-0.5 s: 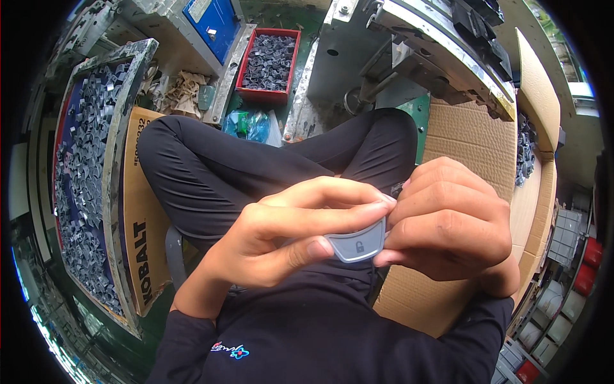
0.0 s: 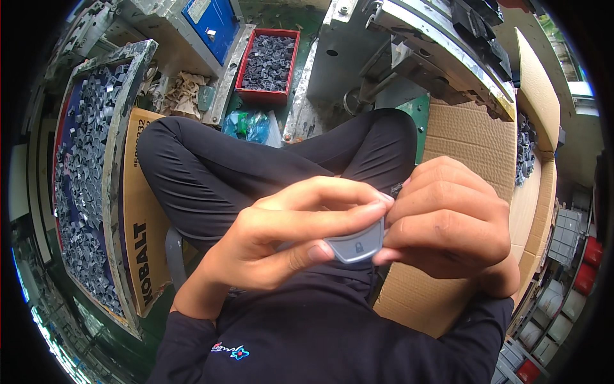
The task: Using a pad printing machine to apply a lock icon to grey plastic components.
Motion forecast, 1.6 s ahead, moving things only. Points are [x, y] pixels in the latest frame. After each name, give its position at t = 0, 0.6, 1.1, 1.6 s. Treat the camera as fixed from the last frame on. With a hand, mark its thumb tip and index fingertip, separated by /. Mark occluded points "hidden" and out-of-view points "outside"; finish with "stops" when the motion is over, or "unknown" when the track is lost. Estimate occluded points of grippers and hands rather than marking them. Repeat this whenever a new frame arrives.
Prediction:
grey plastic component with lock icon: [357, 244] hidden hidden [524, 156]
left hand: [341, 263]/[372, 208] [295, 146]/[283, 143] [303, 146]/[295, 149] [302, 146]/[294, 148]
right hand: [370, 258]/[391, 228] [554, 166]/[555, 149] [560, 147]/[561, 149] [519, 149]/[520, 147]

